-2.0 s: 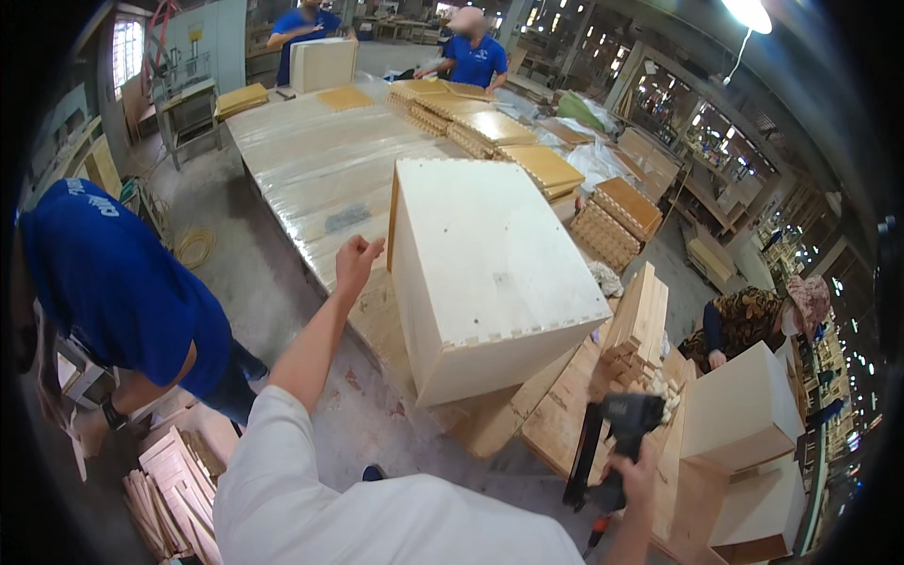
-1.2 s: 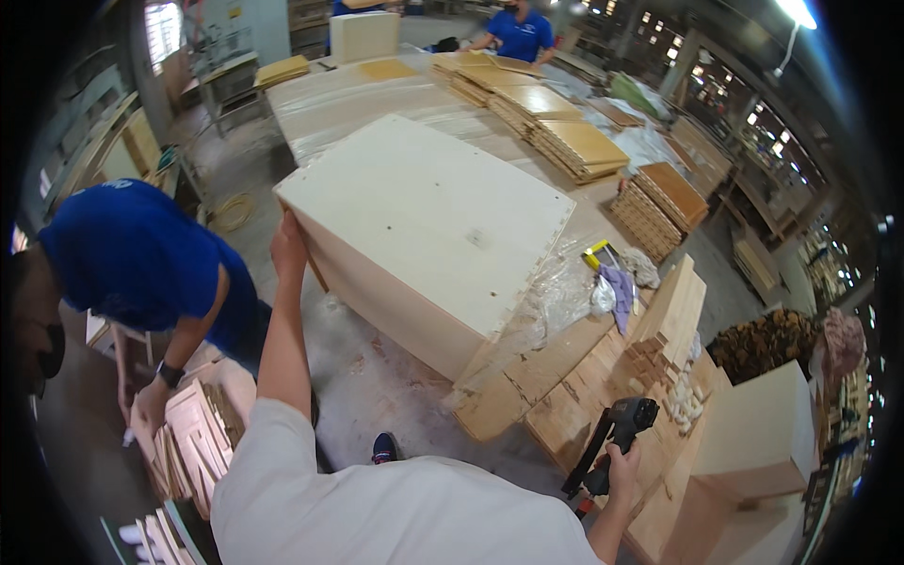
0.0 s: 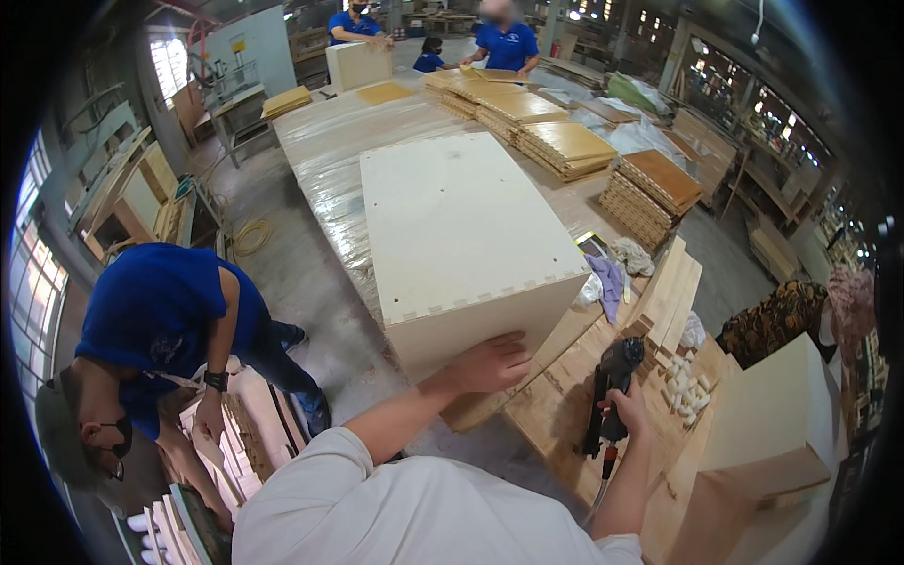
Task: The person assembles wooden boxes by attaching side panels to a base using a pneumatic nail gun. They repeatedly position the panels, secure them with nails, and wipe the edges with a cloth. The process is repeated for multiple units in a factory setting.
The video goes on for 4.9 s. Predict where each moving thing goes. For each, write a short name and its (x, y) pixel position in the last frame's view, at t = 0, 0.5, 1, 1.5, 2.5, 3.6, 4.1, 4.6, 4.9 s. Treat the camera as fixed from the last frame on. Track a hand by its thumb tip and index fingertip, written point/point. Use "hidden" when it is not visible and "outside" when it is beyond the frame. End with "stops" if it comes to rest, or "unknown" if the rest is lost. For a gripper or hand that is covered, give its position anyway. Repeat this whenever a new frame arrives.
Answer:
pale wooden drawer box: (469, 261) (462, 255) (460, 257) (460, 257) (455, 253) (428, 254) (454, 256) (456, 269) (391, 205)
gray pneumatic nail gun: (612, 393) (649, 362) (640, 292) (634, 289) (573, 282) (402, 279) (543, 332) (612, 447) (605, 437)
left hand: (528, 368)/(524, 362) (429, 371)/(419, 360) (413, 368)/(409, 355) (416, 369)/(411, 354) (420, 368)/(414, 352) (423, 370)/(412, 362) (415, 370)/(419, 361) (355, 312)/(370, 311) (302, 203)/(305, 189)
right hand: (610, 391)/(616, 377) (657, 355)/(658, 342) (647, 267)/(642, 256) (634, 262)/(633, 260) (568, 271)/(573, 268) (388, 299)/(419, 296) (538, 372)/(557, 323) (608, 446)/(617, 432) (606, 433)/(613, 428)

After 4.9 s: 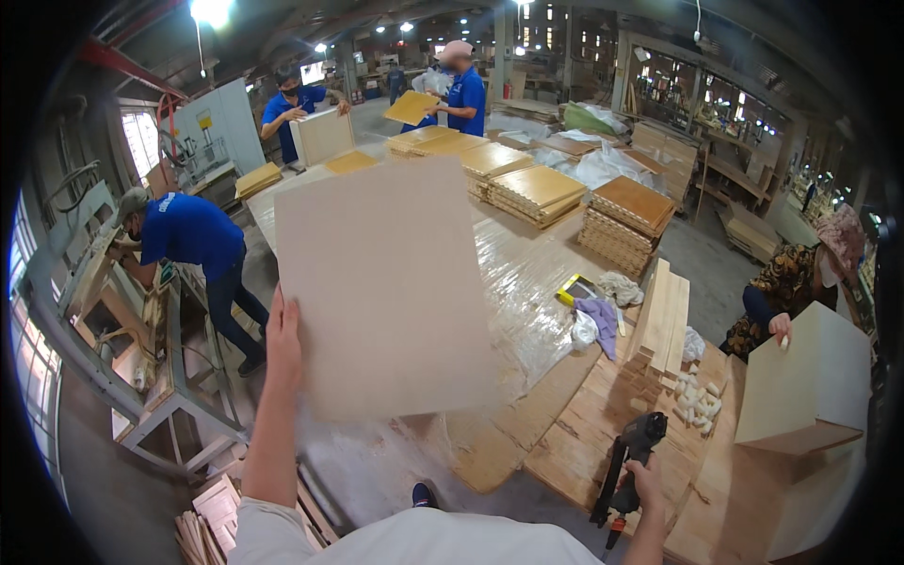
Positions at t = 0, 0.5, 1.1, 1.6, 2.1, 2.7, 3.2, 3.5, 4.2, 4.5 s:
pale wooden drawer box: (384, 290) (420, 243) (423, 250) (454, 277) (479, 336) (441, 354) (439, 356) (436, 355) (430, 356) (421, 352)
gray pneumatic nail gun: (629, 466) (634, 460) (635, 461) (631, 455) (630, 458) (653, 426) (598, 431) (589, 427) (567, 415) (498, 423)
left hand: (296, 298)/(296, 282) (351, 192)/(356, 196) (386, 322)/(390, 316) (440, 364)/(438, 352) (389, 322)/(402, 308) (356, 324)/(381, 319) (365, 326)/(381, 317) stops
right hand: (629, 462)/(635, 456) (639, 450)/(646, 449) (640, 452)/(648, 450) (634, 447)/(641, 444) (634, 447)/(640, 441) (658, 431)/(663, 409) (603, 433)/(611, 410) (583, 430)/(595, 415) (561, 431)/(576, 405) (488, 449)/(514, 418)

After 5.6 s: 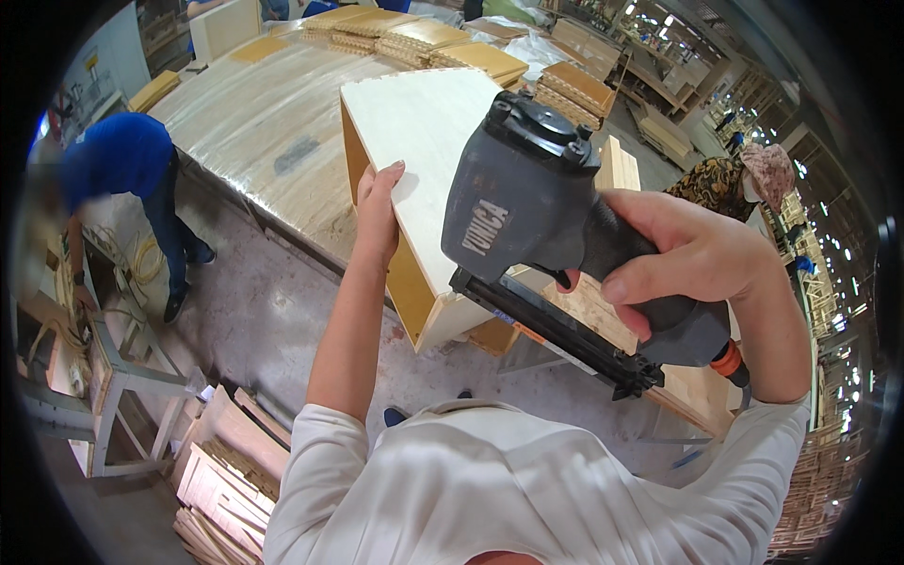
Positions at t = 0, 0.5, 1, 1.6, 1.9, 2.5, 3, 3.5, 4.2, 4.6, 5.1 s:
pale wooden drawer box: (417, 198) (475, 208) (404, 184) (426, 151) (426, 151) (477, 154) (493, 161) (480, 177) (476, 176) (468, 174) (467, 179)
gray pneumatic nail gun: (579, 243) (684, 288) (621, 317) (621, 319) (619, 313) (616, 309) (616, 312) (702, 231) (681, 187) (673, 179) (664, 178)
left hand: (393, 164)/(404, 159) (400, 170)/(424, 175) (336, 211)/(349, 183) (556, 201)/(560, 199) (385, 278)/(402, 293) (542, 246)/(545, 240) (417, 254)/(397, 241) (437, 284)/(420, 280) stops
right hand: (606, 294)/(586, 267) (698, 306)/(689, 273) (611, 317)/(612, 305) (612, 321)/(615, 312) (611, 316)/(613, 307) (609, 309)/(611, 300) (610, 309)/(612, 297) (709, 221)/(700, 209) (673, 167)/(666, 169) (670, 165)/(657, 164) (659, 175)/(643, 176)

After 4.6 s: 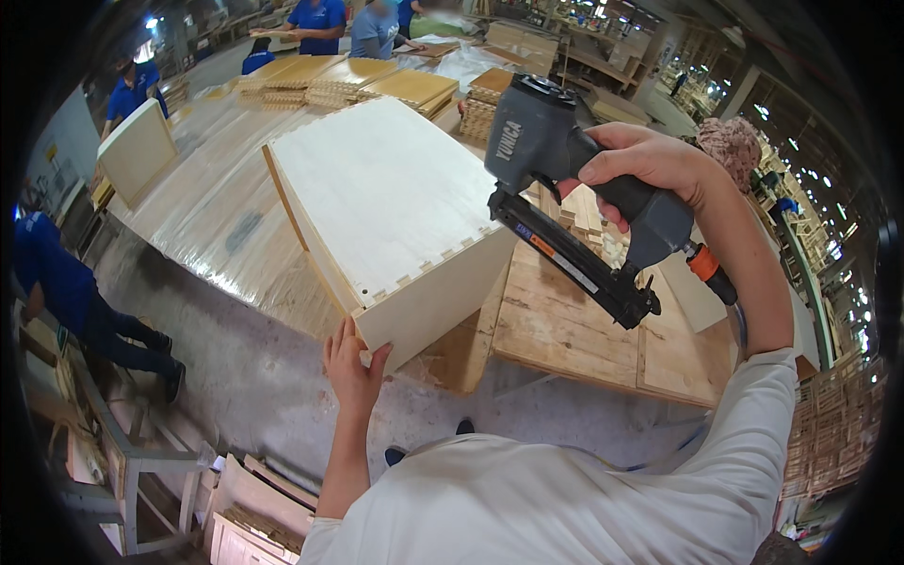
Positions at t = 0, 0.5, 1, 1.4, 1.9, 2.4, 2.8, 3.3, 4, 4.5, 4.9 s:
pale wooden drawer box: (388, 229) (387, 235) (379, 235) (363, 240) (392, 230) (398, 225) (374, 228) (389, 229) (394, 225) (381, 221) (385, 263)
gray pneumatic nail gun: (586, 195) (567, 203) (536, 218) (488, 225) (586, 218) (604, 314) stops
left hand: (387, 348)/(366, 348) (390, 344)/(367, 348) (391, 343)/(369, 348) (393, 342)/(371, 346) (388, 346)/(368, 348) (371, 348)/(357, 340) (306, 344)/(300, 334) (277, 239)/(277, 234) (286, 214)/(291, 216) (238, 238)/(228, 262) (264, 278)/(253, 304)
right hand: (585, 175)/(575, 174) (567, 195)/(555, 197) (529, 217)/(524, 215) (484, 241)/(477, 228) (600, 229)/(582, 217) (603, 323)/(608, 307) (573, 324)/(583, 304) (490, 301)/(494, 286) (495, 285)/(489, 277) (487, 238)/(464, 251) (479, 255)/(480, 261)

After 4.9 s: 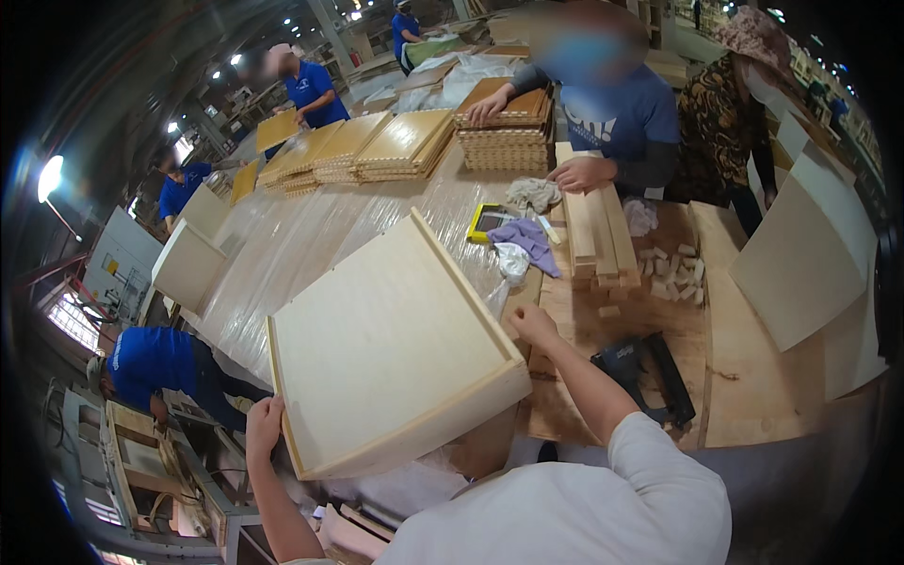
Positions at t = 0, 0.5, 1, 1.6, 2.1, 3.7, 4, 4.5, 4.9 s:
white glue squeeze bag: (511, 261) (511, 254) (513, 254) (556, 246) (457, 354) (339, 428) (390, 403) (514, 342) (518, 319)
left hand: (275, 401)/(275, 419) (265, 463)/(280, 440) (266, 459)/(280, 437) (310, 463)/(295, 436) (341, 458)/(306, 426) stops
right hand: (501, 317)/(509, 319) (511, 255)/(523, 251) (512, 249)/(516, 248) (566, 251)/(542, 229) (477, 324)/(442, 300) (335, 429)/(345, 407) (377, 406)/(397, 384) (490, 347)/(514, 320) (498, 329)/(521, 304)

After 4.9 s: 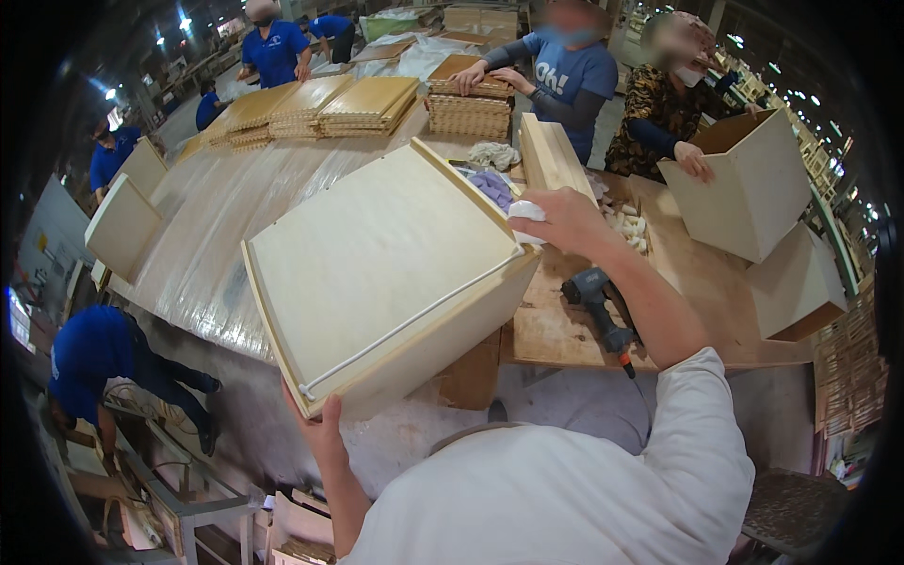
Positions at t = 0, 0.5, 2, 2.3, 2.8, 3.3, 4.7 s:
white glue squeeze bag: (527, 220) (534, 186) (482, 191) stops
flat wooden slat: hidden (550, 133) (551, 142) (484, 141) (421, 268) (392, 305) (397, 317)
left hand: (336, 396)/(288, 375) (323, 408)/(281, 391) (231, 352)/(234, 357) (391, 268)/(356, 240) (408, 305)/(378, 267) (381, 332)/(360, 311) (363, 369)/(343, 340)
right hand: (514, 226)/(525, 211) (531, 186)/(530, 169) (570, 180)/(554, 162) (553, 208)/(535, 174) (510, 246)/(488, 213) (475, 267)/(450, 255) (450, 325)/(440, 319)

